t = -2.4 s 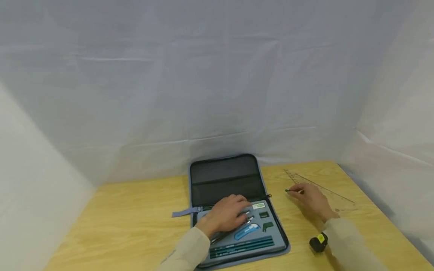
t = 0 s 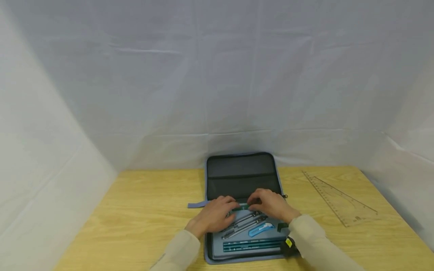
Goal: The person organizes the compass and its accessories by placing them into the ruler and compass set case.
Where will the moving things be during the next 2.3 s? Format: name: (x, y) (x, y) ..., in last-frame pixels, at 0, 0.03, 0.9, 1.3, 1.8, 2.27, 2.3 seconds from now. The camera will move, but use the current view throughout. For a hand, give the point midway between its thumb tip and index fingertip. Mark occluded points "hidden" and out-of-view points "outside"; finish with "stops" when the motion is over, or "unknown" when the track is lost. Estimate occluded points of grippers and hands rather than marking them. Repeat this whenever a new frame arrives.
left hand: (232, 208) (233, 208) (240, 210) (239, 209) (240, 205) (246, 203) (247, 203)
right hand: (242, 203) (243, 203) (247, 207) (246, 206) (249, 201) (264, 198) (265, 198)

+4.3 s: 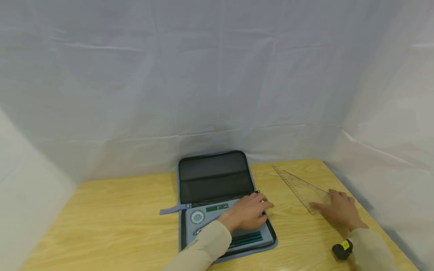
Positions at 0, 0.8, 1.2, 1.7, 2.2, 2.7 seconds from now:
right hand: (311, 195) (319, 200) (319, 200) (322, 204) (326, 202) (326, 197)

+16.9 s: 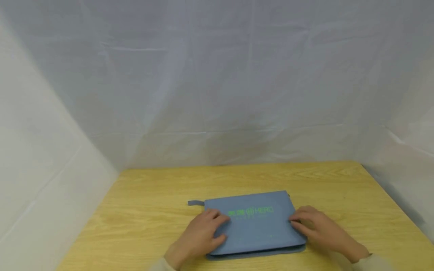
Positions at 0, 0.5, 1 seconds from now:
left hand: (222, 224) (231, 230) (233, 233)
right hand: (282, 221) (269, 226) (268, 226)

